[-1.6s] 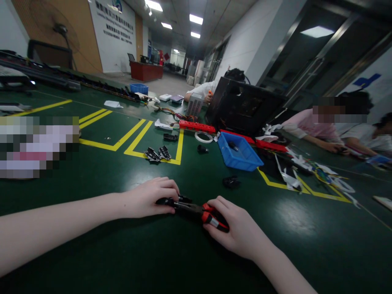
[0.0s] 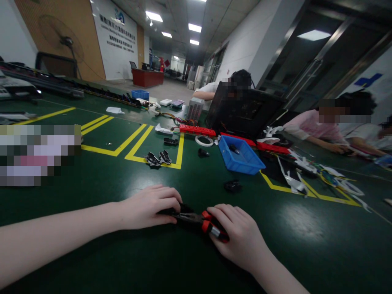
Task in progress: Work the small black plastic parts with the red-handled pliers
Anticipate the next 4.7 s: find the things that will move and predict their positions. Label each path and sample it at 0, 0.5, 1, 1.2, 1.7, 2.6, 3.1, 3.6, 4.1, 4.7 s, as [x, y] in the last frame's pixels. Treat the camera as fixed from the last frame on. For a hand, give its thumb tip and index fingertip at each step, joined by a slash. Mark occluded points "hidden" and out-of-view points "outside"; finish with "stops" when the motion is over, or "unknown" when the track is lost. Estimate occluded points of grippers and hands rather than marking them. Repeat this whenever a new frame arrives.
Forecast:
red-handled pliers: [203, 220] [204, 218] [203, 218] [204, 219] [204, 216] [204, 217] [206, 213] [205, 215] stops
small black plastic part: [178, 211] [176, 211] [175, 208] [175, 208] [177, 209] [178, 206] [175, 203] [175, 203] stops
left hand: [173, 220]/[178, 213] [174, 219]/[176, 213] [173, 216]/[176, 211] [173, 221]/[176, 212] [172, 217]/[177, 210] [173, 213]/[179, 209] [172, 209]/[178, 206] [173, 211]/[178, 206] stops
right hand: [215, 227]/[207, 211] [217, 224]/[208, 207] [214, 226]/[208, 210] [214, 225]/[209, 211] [216, 224]/[209, 207] [215, 225]/[209, 212] [215, 218]/[211, 204] [213, 222]/[210, 210] stops

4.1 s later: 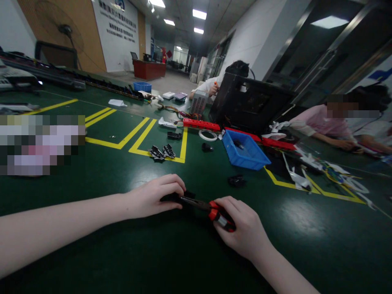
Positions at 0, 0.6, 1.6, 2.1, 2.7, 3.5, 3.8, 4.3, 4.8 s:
small black plastic part: [179, 197] [179, 199] [177, 201] [177, 199] [177, 199] [177, 200] [177, 205] stops
left hand: [178, 204]/[182, 199] [176, 206]/[183, 201] [178, 208]/[185, 201] [177, 207]/[181, 204] [176, 207]/[180, 205] [178, 209]/[188, 204] [177, 216]/[183, 210] [175, 217]/[179, 211] [176, 221]/[179, 213]
right hand: [218, 217]/[213, 206] [217, 217]/[212, 205] [218, 214]/[213, 200] [216, 212]/[213, 196] [210, 215]/[212, 198] [217, 216]/[213, 202] [216, 219]/[211, 204] [211, 225]/[211, 205] [215, 222]/[213, 204]

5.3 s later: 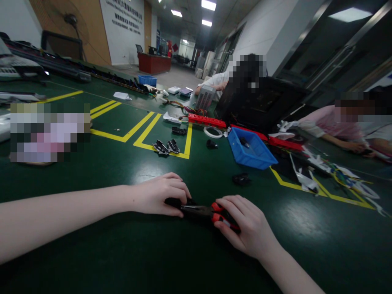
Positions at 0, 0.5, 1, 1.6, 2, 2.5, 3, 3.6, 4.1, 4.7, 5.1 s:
left hand: [180, 216]/[183, 208] [182, 211]/[183, 204] [181, 210]/[183, 203] [181, 210]/[183, 204] [182, 209]/[184, 203] [182, 208]/[184, 204] [183, 207]/[184, 203] [184, 206]/[184, 204] [182, 210]/[185, 203] [182, 207]/[184, 202] [183, 205]/[186, 200]

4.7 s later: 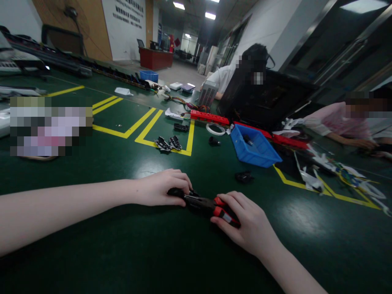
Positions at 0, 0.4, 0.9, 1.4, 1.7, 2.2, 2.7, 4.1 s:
red-handled pliers: [214, 206] [215, 205] [215, 206] [215, 205] [214, 206] [216, 206] [216, 206] [225, 192]
right hand: [214, 216]/[217, 199] [214, 215]/[218, 199] [214, 216]/[218, 197] [215, 214]/[216, 199] [214, 215]/[216, 200] [215, 214]/[219, 198] [217, 214]/[217, 199] [225, 201]/[228, 186]

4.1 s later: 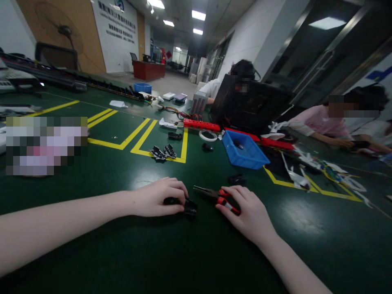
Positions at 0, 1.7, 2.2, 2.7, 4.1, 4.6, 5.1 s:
red-handled pliers: [219, 196] [216, 200] [216, 200] [216, 200] [226, 205] [218, 216] [220, 215]

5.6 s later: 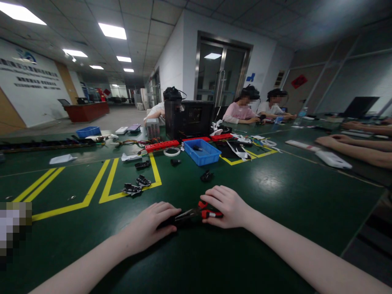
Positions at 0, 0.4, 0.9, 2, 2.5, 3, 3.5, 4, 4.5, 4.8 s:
left hand: [174, 226]/[183, 213] [174, 227]/[184, 214] [174, 226]/[184, 214] [173, 227]/[182, 223] [173, 228]/[181, 219] [173, 230]/[175, 226] stops

